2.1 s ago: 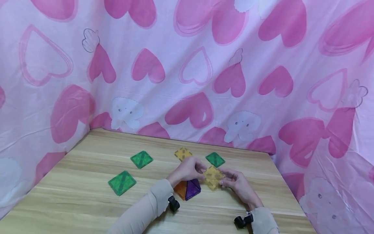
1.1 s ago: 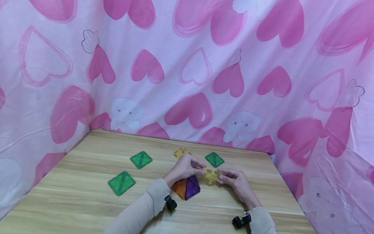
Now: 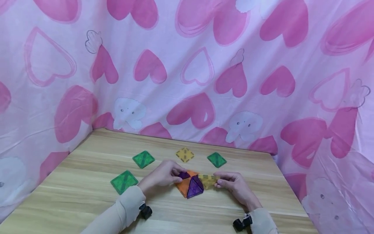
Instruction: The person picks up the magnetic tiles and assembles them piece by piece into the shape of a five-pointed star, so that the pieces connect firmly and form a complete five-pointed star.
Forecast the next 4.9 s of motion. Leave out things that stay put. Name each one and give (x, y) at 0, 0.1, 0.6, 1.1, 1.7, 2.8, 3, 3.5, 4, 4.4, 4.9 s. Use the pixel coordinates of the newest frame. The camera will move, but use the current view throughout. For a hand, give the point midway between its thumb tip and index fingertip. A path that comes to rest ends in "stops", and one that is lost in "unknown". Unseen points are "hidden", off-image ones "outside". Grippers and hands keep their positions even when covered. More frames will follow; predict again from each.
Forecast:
yellow magnetic tile pair: (207, 181) (206, 182) (205, 182) (205, 184) (204, 186) (203, 193) stops
green magnetic tile pair: (217, 159) (217, 159) (217, 159) (217, 159) (217, 159) (212, 165) (210, 167) (206, 169) stops
left hand: (185, 177) (185, 177) (185, 177) (188, 179) (188, 182) (188, 184) (189, 181) (199, 168) (201, 170) (203, 169) (204, 167)
right hand: (217, 180) (216, 181) (214, 180) (214, 182) (219, 173) (218, 169) (217, 170) (213, 171) (214, 170) stops

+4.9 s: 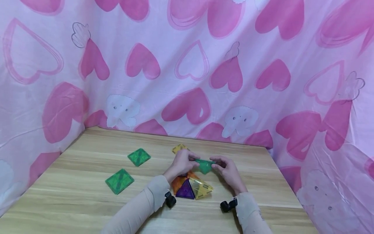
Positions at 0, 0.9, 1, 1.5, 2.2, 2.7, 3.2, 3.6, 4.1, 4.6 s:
green magnetic tile pair: (204, 166) (204, 166) (204, 166) (204, 170) (202, 172) (202, 174) stops
left hand: (201, 163) (196, 162) (192, 162) (185, 181) (187, 178) (186, 178) (186, 178) (185, 171) (180, 156) (183, 159)

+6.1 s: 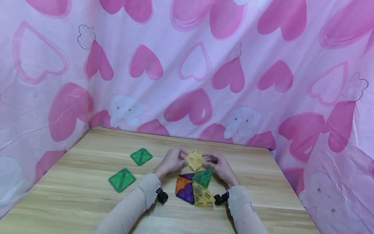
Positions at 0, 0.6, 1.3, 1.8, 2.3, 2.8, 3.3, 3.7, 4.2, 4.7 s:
orange and purple magnetic tile base: (185, 187) (185, 187) (185, 187) (186, 187) (190, 185) (196, 178) (195, 177) (195, 177) (195, 177) (195, 172)
yellow magnetic tile pair: (202, 196) (202, 196) (202, 196) (202, 195) (206, 186) (212, 175) (210, 175) (210, 175) (210, 175) (211, 172)
green magnetic tile pair: (203, 177) (203, 177) (203, 177) (203, 177) (199, 169) (202, 162) (201, 161) (201, 161) (201, 161) (204, 158)
yellow magnetic tile pair: (195, 161) (195, 162) (192, 161) (189, 160) (183, 161) (183, 163) (185, 164) (186, 164) (186, 164) (189, 159)
left hand: (188, 160) (188, 159) (184, 158) (181, 157) (175, 155) (175, 157) (178, 158) (181, 156) (170, 150) (149, 148)
right hand: (204, 161) (204, 161) (214, 185) (208, 195) (212, 184) (218, 172) stops

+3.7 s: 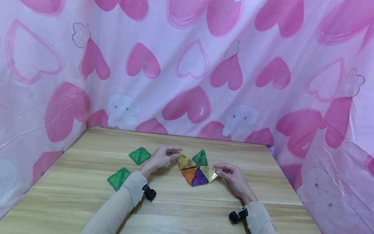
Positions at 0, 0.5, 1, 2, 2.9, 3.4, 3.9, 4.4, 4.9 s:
orange and purple magnetic tile base: (195, 175) (194, 175) (195, 170) (198, 165) stops
green magnetic tile pair: (200, 159) (200, 158) (203, 156) (211, 155) stops
yellow magnetic tile pair: (185, 162) (185, 162) (188, 157) (195, 150) stops
green magnetic tile pair: (140, 155) (140, 155) (140, 155) (147, 158) (160, 166) (164, 169) (167, 171) (167, 171) (170, 168)
left hand: (180, 154) (169, 148) (148, 147) (141, 158) (150, 164) (156, 170) (157, 172) (158, 172) (161, 166)
right hand: (216, 171) (216, 172) (217, 170) (220, 160) (184, 154) (174, 171) (173, 172) (173, 171) (176, 164)

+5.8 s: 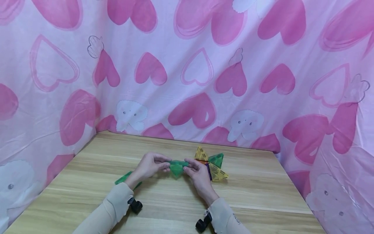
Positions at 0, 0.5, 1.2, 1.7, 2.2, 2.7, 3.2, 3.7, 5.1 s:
orange and purple magnetic tile base: (207, 167) (207, 167) (207, 167) (192, 174) (187, 179) (191, 171) (197, 162) stops
yellow magnetic tile pair: (217, 174) (217, 174) (217, 174) (205, 181) (200, 183) (203, 178) (206, 169) stops
green magnetic tile pair: (216, 160) (216, 160) (216, 160) (210, 168) (203, 170) (209, 167) (215, 162) stops
yellow magnetic tile pair: (201, 155) (201, 155) (201, 155) (196, 158) (189, 160) (197, 156) (208, 150) stops
green magnetic tile pair: (178, 168) (177, 164) (178, 166) (179, 168) (179, 169) (185, 162) (194, 152) stops
left hand: (170, 164) (169, 162) (170, 164) (170, 165) (171, 165) (169, 160) (168, 159) (166, 157) (130, 183)
right hand: (184, 164) (196, 153) (227, 156) (216, 164) (209, 166) (216, 163) (223, 160) stops

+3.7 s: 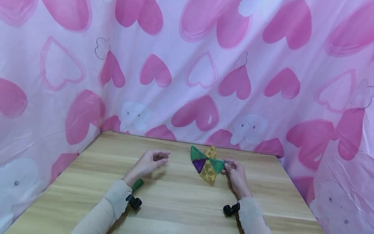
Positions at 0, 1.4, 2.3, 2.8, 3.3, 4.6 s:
green magnetic tile pair: (137, 185) (131, 184) (158, 173) (168, 170) (169, 173) (172, 174)
left hand: (168, 158) (132, 183) (158, 173) (162, 169) (164, 173) (166, 177)
right hand: (226, 163) (228, 163) (227, 162) (227, 162) (231, 159) (179, 176)

